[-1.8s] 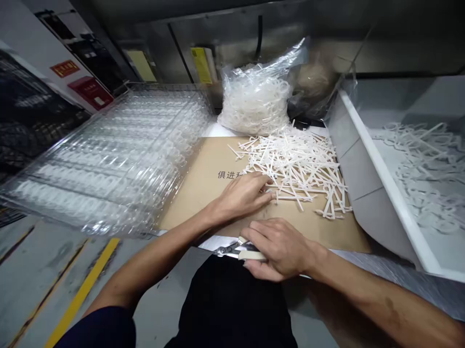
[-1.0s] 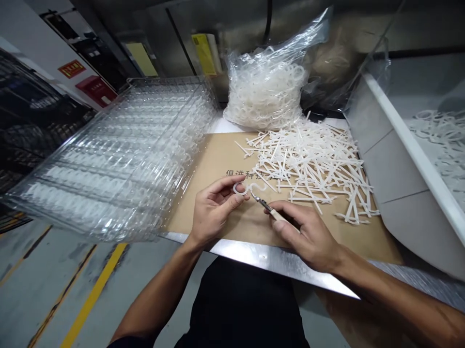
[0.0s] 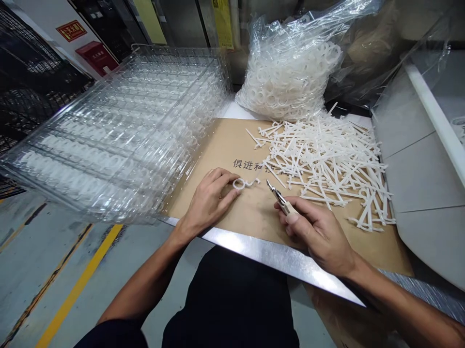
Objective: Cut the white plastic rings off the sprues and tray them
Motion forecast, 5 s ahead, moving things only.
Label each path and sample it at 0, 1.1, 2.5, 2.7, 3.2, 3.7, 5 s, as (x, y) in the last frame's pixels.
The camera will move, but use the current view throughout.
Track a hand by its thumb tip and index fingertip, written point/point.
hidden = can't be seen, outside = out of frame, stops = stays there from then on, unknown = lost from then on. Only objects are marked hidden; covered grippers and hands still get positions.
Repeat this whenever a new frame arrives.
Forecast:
white plastic ring: (238, 184) (249, 190) (249, 191) (249, 192) (250, 193) (251, 194) (253, 196)
left hand: (237, 189)/(241, 181) (251, 197)/(250, 183) (253, 198)/(251, 183) (252, 198)/(251, 184) (253, 199)/(252, 185) (255, 201)/(254, 188) (259, 206)/(253, 190)
right hand: (285, 212)/(276, 213) (279, 215)/(279, 230) (277, 215)/(274, 226) (278, 214)/(276, 227) (278, 214)/(278, 229) (277, 214)/(278, 230) (284, 205)/(275, 220)

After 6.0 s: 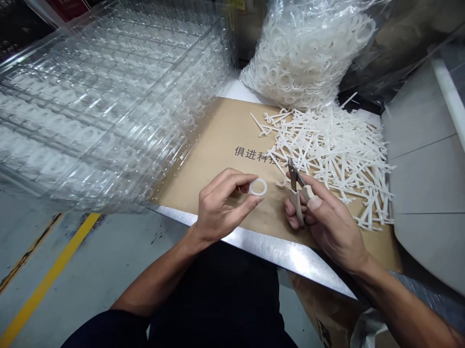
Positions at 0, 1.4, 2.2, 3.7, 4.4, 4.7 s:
cream-handled flush cutters: (297, 185) hidden (295, 194) (262, 215) (267, 208) (276, 196)
white plastic ring: hidden hidden hidden hidden (376, 140) (258, 182)

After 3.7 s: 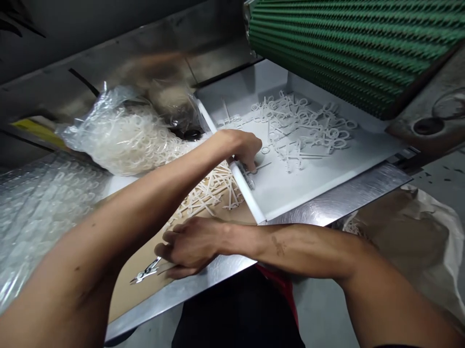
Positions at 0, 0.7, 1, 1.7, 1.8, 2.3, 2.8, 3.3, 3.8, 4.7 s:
cream-handled flush cutters: (153, 270) (158, 260) (169, 241) (175, 243) (173, 244) (161, 252) (157, 257) (154, 261) (151, 261) (150, 261)
white plastic ring: hidden (145, 186) (146, 245) (141, 258) (141, 259) (121, 261) (123, 265) (122, 267) (121, 267) (118, 269)
left hand: (251, 173)/(246, 165) (154, 186)/(146, 188) (141, 243)/(141, 247) (147, 258)/(142, 248) (145, 261)/(142, 251) (128, 261)/(119, 255) (134, 269)/(111, 261) stops
right hand: (163, 275)/(165, 253) (165, 267)/(172, 242) (175, 248)/(176, 229) (179, 245)/(175, 228) (177, 247)/(173, 229) (160, 260)/(157, 248) (152, 266)/(158, 261) (148, 271)/(152, 269) (146, 269)/(154, 276) (144, 267)/(159, 278)

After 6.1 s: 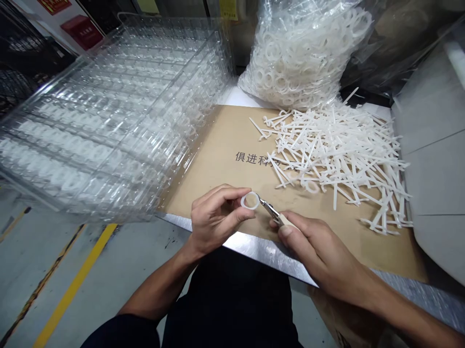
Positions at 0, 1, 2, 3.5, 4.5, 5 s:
cream-handled flush cutters: (278, 217) (277, 215) (277, 215) (278, 216) (267, 254) hidden
white plastic ring: (251, 200) (246, 197) (247, 197) outside hidden hidden
left hand: (255, 208)/(252, 192) (251, 207)/(249, 183) (249, 207)/(247, 186) outside (322, 177)/(314, 174) (299, 154)/(289, 143)
right hand: (279, 222)/(280, 242) (278, 222)/(276, 237) (277, 220)/(281, 241) (283, 227)/(278, 211) (275, 258)/(262, 237) unknown

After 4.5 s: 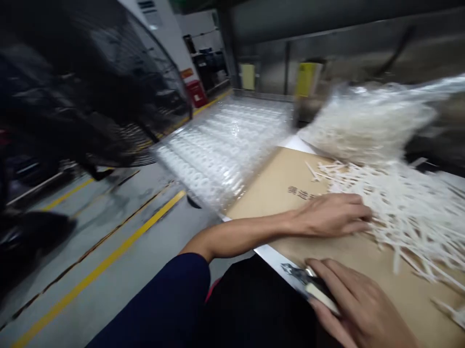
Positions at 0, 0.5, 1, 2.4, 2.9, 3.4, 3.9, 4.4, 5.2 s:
cream-handled flush cutters: (309, 283) hidden hidden (375, 236) (368, 237) (374, 241) stops
white plastic ring: hidden (342, 185) (356, 206) (347, 194) (350, 197) (357, 208) (357, 209) stops
left hand: (375, 228)/(366, 225) (352, 201)/(343, 190) (362, 214)/(357, 208) (349, 210)/(357, 186) (354, 214)/(359, 190) (364, 231)/(369, 201) (363, 228)/(367, 201) (364, 230)/(372, 205) (361, 228)/(372, 207)

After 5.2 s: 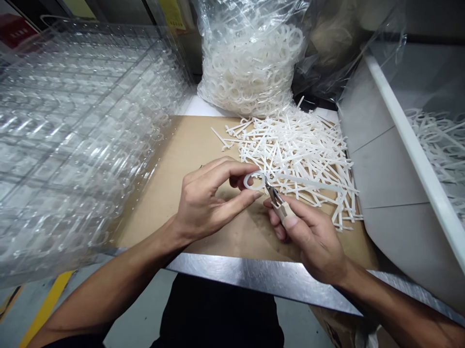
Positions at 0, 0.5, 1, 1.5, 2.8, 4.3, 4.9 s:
cream-handled flush cutters: (278, 204) (277, 199) (277, 205) (278, 206) (304, 193) (312, 187) (313, 187)
white plastic ring: (254, 181) (254, 179) (254, 184) (256, 186) (286, 221) (279, 211) (278, 211)
left hand: (261, 197)/(263, 171) (262, 199)/(259, 168) (262, 206)/(257, 172) (262, 208)/(259, 173) (286, 233)/(293, 214) (285, 230)/(286, 203) (284, 226)/(283, 204)
right hand: (282, 214)/(266, 213) (281, 209)/(265, 214) (278, 211)/(266, 217) (279, 212)/(268, 218) (290, 202)/(283, 202) (287, 210)/(284, 196) (284, 219)/(292, 207)

